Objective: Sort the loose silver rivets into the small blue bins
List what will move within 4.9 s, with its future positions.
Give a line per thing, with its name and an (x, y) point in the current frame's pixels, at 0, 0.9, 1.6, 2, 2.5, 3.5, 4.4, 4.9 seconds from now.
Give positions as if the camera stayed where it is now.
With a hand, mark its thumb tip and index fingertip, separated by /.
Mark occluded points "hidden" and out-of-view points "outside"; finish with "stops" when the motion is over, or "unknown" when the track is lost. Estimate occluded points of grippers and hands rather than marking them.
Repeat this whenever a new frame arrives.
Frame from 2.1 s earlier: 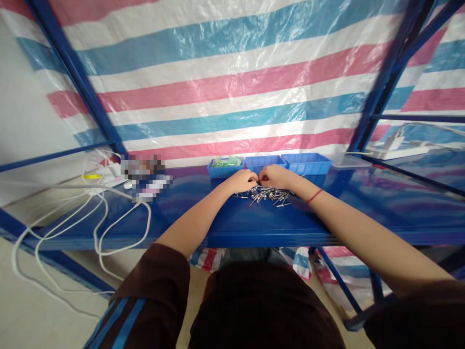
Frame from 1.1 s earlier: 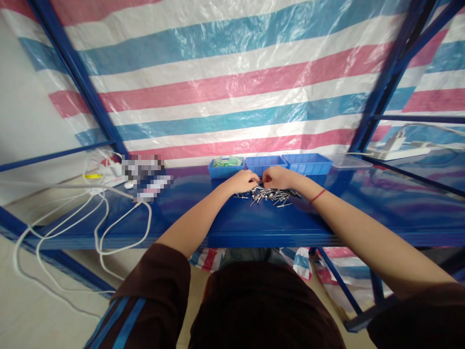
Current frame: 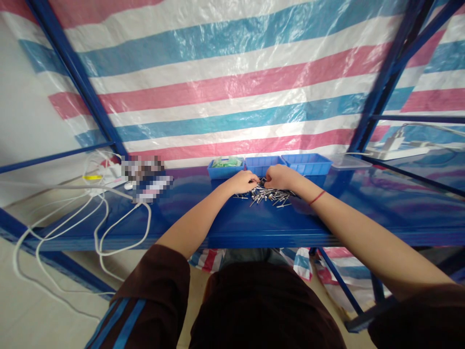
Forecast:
silver rivet: (264, 180) (261, 162) (264, 155) hidden hidden hidden hidden hidden
silver rivet: hidden hidden hidden hidden hidden (271, 167) (262, 159) (261, 155)
left hand: (255, 183)/(259, 183) (258, 160)/(259, 162) (255, 163)/(256, 162) (257, 172)/(255, 175) (266, 184)/(266, 186) (269, 179)/(269, 171) (259, 159)/(259, 158) (258, 160)/(258, 158)
right hand: (267, 184)/(269, 184) (265, 163)/(264, 168) (264, 156)/(265, 156) (271, 158)/(269, 155) (292, 190)/(289, 191) (275, 169)/(279, 169) (261, 161)/(262, 169) (263, 160)/(264, 160)

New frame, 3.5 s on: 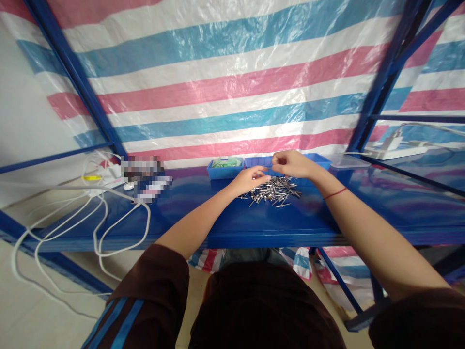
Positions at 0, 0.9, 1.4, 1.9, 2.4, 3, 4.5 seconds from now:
silver rivet: (270, 167) (261, 159) (260, 155) (260, 155) hidden hidden hidden
left hand: (269, 179)/(269, 171) (259, 159)/(258, 159) (257, 160)/(257, 158) (255, 161)/(258, 160) (252, 176)/(259, 175) (256, 181)/(262, 181) (261, 161)/(262, 163)
right hand: (275, 169)/(278, 169) (260, 161)/(262, 169) (262, 160)/(263, 159) (263, 159)/(263, 157) (275, 165)/(270, 168) (280, 176)/(280, 179) (263, 163)/(263, 164)

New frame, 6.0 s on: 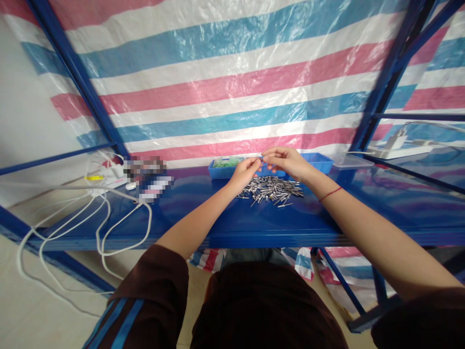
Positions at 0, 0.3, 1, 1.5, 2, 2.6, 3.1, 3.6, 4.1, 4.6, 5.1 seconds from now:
left hand: (260, 161)/(263, 162) (258, 157)/(261, 162) (254, 165)/(257, 162) (250, 179)/(256, 180) (254, 181)/(259, 182) (260, 163)/(259, 163) (260, 161)/(258, 161) (258, 161)/(258, 161) (258, 162)/(260, 163) (257, 163)/(260, 163) (251, 175)/(260, 177)
right hand: (263, 161)/(262, 157) (266, 157)/(264, 157) (274, 158)/(269, 158) (276, 177)/(271, 180) (276, 178)/(273, 181) (263, 166)/(262, 165) (261, 162)/(261, 168) (262, 161)/(262, 163) (260, 162)/(261, 161) (268, 155)/(269, 155) (272, 159)/(267, 157)

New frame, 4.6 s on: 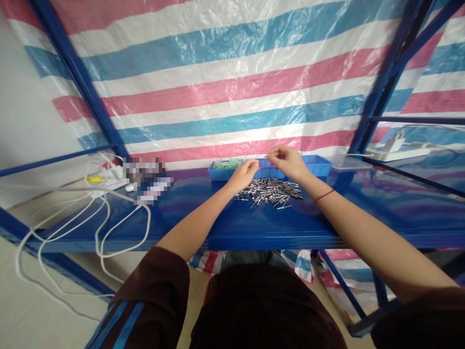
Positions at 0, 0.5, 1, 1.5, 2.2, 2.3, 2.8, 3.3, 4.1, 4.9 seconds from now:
left hand: (257, 164)/(260, 165) (251, 177)/(260, 179) (241, 177)/(249, 178) (243, 183)/(250, 187) (252, 185)/(254, 185) (251, 185)/(255, 182) (244, 181)/(252, 180) (241, 186)/(248, 189) (233, 183)/(247, 180) (244, 183)/(259, 181)
right hand: (267, 157)/(269, 157) (271, 161)/(267, 159) (261, 185)/(253, 187) (266, 182)/(261, 187) (253, 193)/(254, 191) (254, 194)/(254, 191) (262, 183)/(258, 185) (257, 190)/(249, 192) (272, 176)/(265, 178) (276, 183)/(263, 185)

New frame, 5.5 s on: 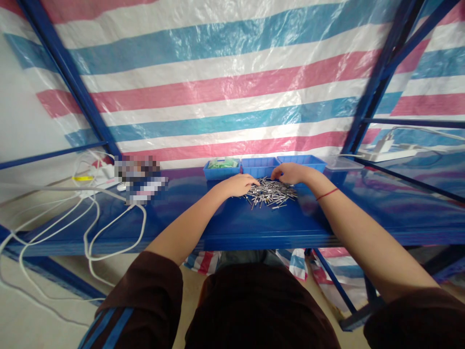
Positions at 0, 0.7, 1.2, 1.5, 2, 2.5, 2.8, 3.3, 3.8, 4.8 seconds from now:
silver rivet: hidden hidden hidden hidden (259, 172) (256, 165) (256, 164) (255, 163) (268, 151) hidden
left hand: (250, 184)/(260, 185) (255, 184)/(261, 187) (254, 185)/(259, 187) (255, 185)/(260, 187) (260, 176)/(259, 182) (259, 169)/(261, 174) (261, 170)/(263, 174) (261, 168)/(260, 171) (252, 161)/(254, 164) (252, 176)/(256, 176)
right hand: (282, 179)/(271, 181) (278, 180)/(270, 181) (271, 180)/(270, 183) (271, 181)/(270, 182) (262, 174)/(261, 175) (255, 164)/(257, 167) (256, 164)/(258, 168) (258, 163)/(256, 165) (267, 152)/(268, 159) (259, 174)/(256, 176)

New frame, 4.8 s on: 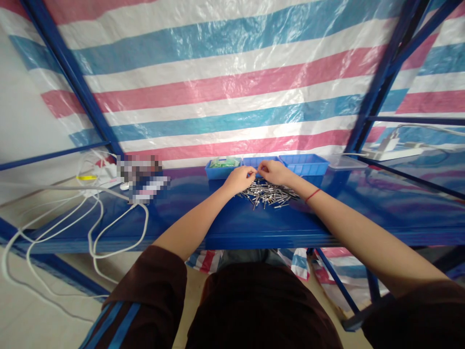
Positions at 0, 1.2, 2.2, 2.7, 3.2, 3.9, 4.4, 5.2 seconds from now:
silver rivet: (257, 172) (255, 161) (277, 155) hidden hidden hidden hidden hidden
silver rivet: hidden hidden hidden hidden hidden hidden (262, 178) (258, 167)
left hand: (254, 176)/(258, 175) (259, 167)/(257, 168) (256, 166)/(258, 167) (256, 172)/(260, 171) (258, 174)/(262, 173) (258, 175)/(262, 174) (258, 175)/(263, 174) (261, 171)/(260, 174)
right hand: (261, 173)/(258, 175) (259, 162)/(254, 163) (279, 156)/(277, 158) (273, 180)/(267, 182) (271, 181)/(266, 183) (272, 179)/(268, 183) (269, 181)/(267, 185) (256, 166)/(259, 169)

